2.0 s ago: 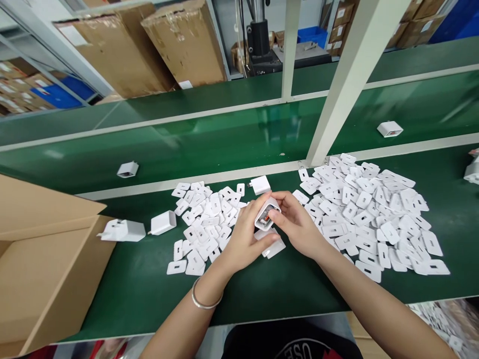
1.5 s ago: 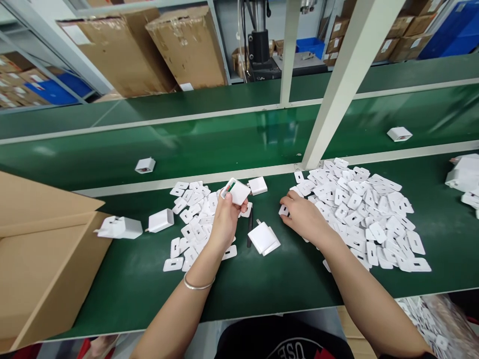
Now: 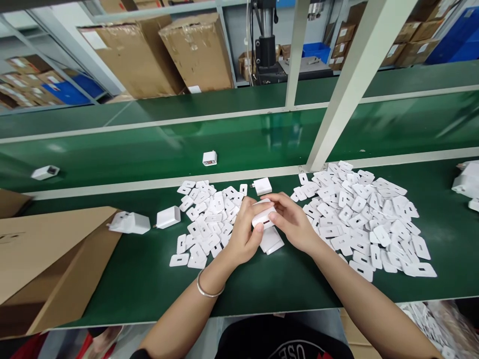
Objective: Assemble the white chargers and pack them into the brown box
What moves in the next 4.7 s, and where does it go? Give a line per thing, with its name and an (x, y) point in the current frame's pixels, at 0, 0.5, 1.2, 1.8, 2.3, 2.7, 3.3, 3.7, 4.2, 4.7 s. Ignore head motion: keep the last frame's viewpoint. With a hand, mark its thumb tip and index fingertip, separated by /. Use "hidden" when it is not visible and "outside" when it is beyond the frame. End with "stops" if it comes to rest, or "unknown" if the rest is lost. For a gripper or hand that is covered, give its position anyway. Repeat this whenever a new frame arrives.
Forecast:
white charger: (263, 212) (264, 214) (263, 212) (237, 194) (234, 194) (253, 218) (263, 219) (265, 215) (262, 216) (261, 223)
white charger: (210, 158) (210, 158) (210, 158) (274, 147) (260, 180) stops
white slotted charger cap: (263, 217) (265, 218) (263, 216) (236, 195) (233, 196) (253, 222) (263, 223) stops
left hand: (263, 224)/(273, 203) (262, 222)/(273, 203) (258, 217)/(273, 202) (227, 195)/(241, 184) (223, 195)/(237, 184) (246, 222)/(259, 203) (255, 225)/(271, 207) (264, 222)/(272, 203) (262, 223)/(270, 206) (258, 236)/(273, 215)
right hand: (268, 212)/(261, 199) (268, 210)/(265, 201) (268, 210)/(264, 199) (265, 149)/(275, 137) (264, 189)/(248, 169) (259, 209)/(254, 196) (272, 212)/(264, 204) (276, 208)/(266, 204) (263, 215)/(260, 201) (266, 227)/(261, 205)

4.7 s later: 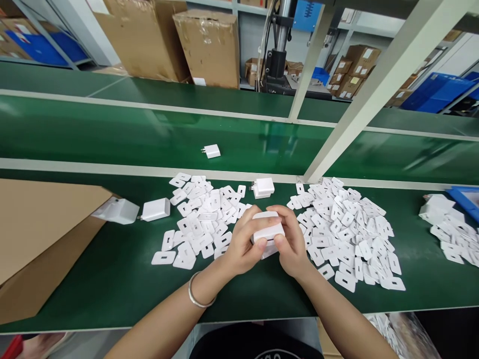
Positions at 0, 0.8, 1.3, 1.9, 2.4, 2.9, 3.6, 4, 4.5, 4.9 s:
white charger: (267, 227) (272, 226) (272, 224) (286, 220) (266, 239) (272, 244) stops
white charger: (263, 185) (263, 185) (263, 185) (263, 185) (263, 185) (263, 185) (264, 188) (259, 207) (261, 215) (264, 223)
white slotted charger cap: (270, 228) (273, 232) (272, 231) (282, 222) hidden hidden hidden hidden hidden hidden
white slotted charger cap: hidden hidden hidden hidden (293, 206) (287, 206) (293, 195) (282, 212) (267, 220) (267, 237)
left hand: (266, 240)/(280, 221) (265, 235)/(282, 214) (265, 231)/(281, 214) (284, 229)/(291, 206) (264, 249)/(271, 228) (269, 259)/(274, 232) (268, 195)/(269, 178) (262, 214)/(269, 195) (268, 223)/(271, 207) (268, 236)/(266, 202)
right hand: (275, 232)/(268, 209) (283, 221)/(269, 210) (279, 219)/(269, 208) (288, 219)/(277, 207) (298, 210)/(296, 201) (293, 211)/(285, 205) (298, 195)/(291, 190) (289, 210)/(286, 208) (271, 220)/(269, 209) (271, 229)/(267, 211)

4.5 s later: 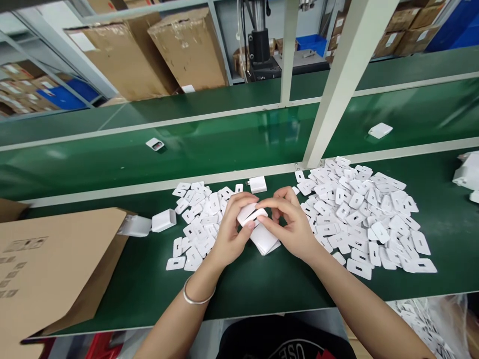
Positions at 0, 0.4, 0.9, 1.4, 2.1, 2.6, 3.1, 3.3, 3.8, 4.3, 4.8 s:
white charger: (248, 212) (248, 222) (255, 226) (256, 226) (255, 225) (252, 245) (251, 242) (249, 244) (255, 237) (254, 227) (254, 235)
white slotted charger cap: (254, 216) (252, 235) (256, 236) (258, 237) (255, 232) (254, 244) (251, 261) (253, 258) (256, 252) hidden hidden
left hand: (255, 220)/(259, 202) (252, 234)/(247, 199) (255, 242)/(268, 219) (259, 241)/(272, 222) (242, 236)/(263, 215) (256, 271)/(268, 244) (239, 276)/(266, 237) (244, 272)/(268, 240) (241, 261)/(269, 230) (246, 245)/(266, 222) (253, 254)/(267, 230)
right hand: (259, 217)/(256, 205) (255, 226)/(252, 208) (259, 236)/(253, 207) (256, 230)/(253, 215) (261, 223)/(252, 212) (257, 278)/(251, 231) (259, 268)/(251, 227) (258, 266)/(250, 229) (261, 244)/(253, 224) (256, 232)/(254, 219) (247, 251)/(252, 222)

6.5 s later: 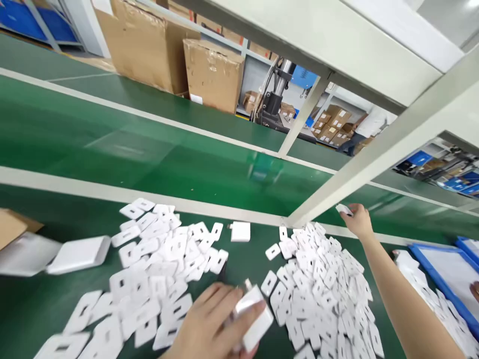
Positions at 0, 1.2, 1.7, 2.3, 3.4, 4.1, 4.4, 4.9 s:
white charger: (254, 316) (246, 322) (245, 333) stops
white charger: (344, 209) (255, 303) (255, 303) (255, 303) (254, 262) (227, 251) (225, 275) (211, 262)
left hand: (245, 327)/(259, 305) (233, 339)/(229, 307) outside/(231, 308) (229, 357)/(235, 319) (228, 274)/(251, 253) (231, 260)/(235, 238) (228, 279)/(238, 258) (220, 266)/(211, 246)
right hand: (338, 208)/(346, 207) outside/(250, 310) (251, 358)/(251, 327) outside/(251, 310) (251, 273)/(257, 253) (270, 265)/(267, 257) (263, 264)/(261, 257) (264, 261)/(260, 261)

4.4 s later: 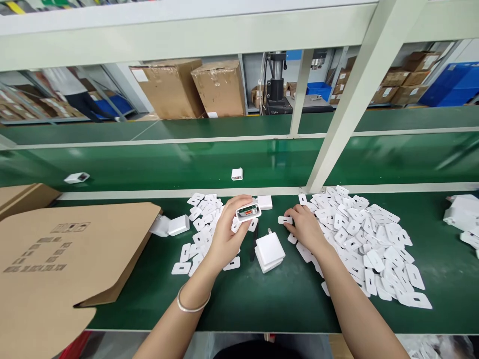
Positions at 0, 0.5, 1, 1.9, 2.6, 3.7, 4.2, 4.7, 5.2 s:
white charger: (248, 211) (242, 215) (256, 215) (247, 213) (251, 214) (257, 209) (258, 210) (258, 213) (267, 223)
white slotted charger cap: (285, 219) (286, 218) (273, 212) (247, 211) (251, 215) (257, 212) (258, 214) (256, 215) hidden
left hand: (252, 216)/(254, 202) (249, 216)/(243, 209) (260, 220)/(260, 209) (244, 210)/(250, 208) (249, 214)/(254, 207) (251, 212)/(252, 204) (254, 215)/(258, 206) (250, 212)/(257, 205) (261, 237)/(266, 223)
right hand: (289, 223)/(286, 218) (290, 221)/(287, 221) (275, 211)/(275, 209) (282, 167)/(288, 155) (259, 208)/(258, 205) (256, 215)/(257, 206) (260, 210)/(260, 204) (258, 210)/(259, 207) (268, 237)/(261, 214)

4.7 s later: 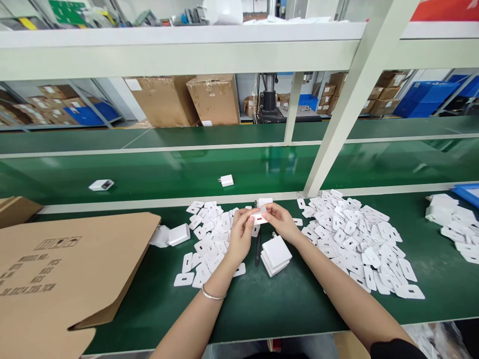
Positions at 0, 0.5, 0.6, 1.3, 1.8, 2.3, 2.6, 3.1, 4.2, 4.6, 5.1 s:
white charger: (259, 217) (272, 226) (277, 239) (281, 246) (301, 226) (318, 217) (294, 227) (281, 253) (271, 251) stops
white charger: (264, 202) (264, 202) (264, 202) (264, 202) (264, 202) (264, 202) (264, 202) (264, 202) (263, 199) (255, 178) (261, 206)
white charger: (101, 184) (101, 184) (101, 184) (101, 184) (101, 184) (101, 184) (101, 184) (101, 184) (101, 184) (272, 176) (283, 203)
left hand: (253, 216)/(259, 210) (268, 239)/(272, 226) (272, 253)/(278, 237) (277, 272)/(259, 230) (280, 273)/(269, 239) (251, 262)/(241, 242) (258, 264)/(248, 240) (266, 267)/(263, 246) (272, 205)/(269, 197) (260, 184)/(259, 176) (269, 211)/(267, 201)
right hand: (261, 214)/(261, 211) (275, 238)/(267, 217) (284, 253)/(273, 228) (291, 258)/(280, 235) (308, 233)/(295, 213) (322, 218)/(305, 196) (293, 232)/(289, 213) unknown

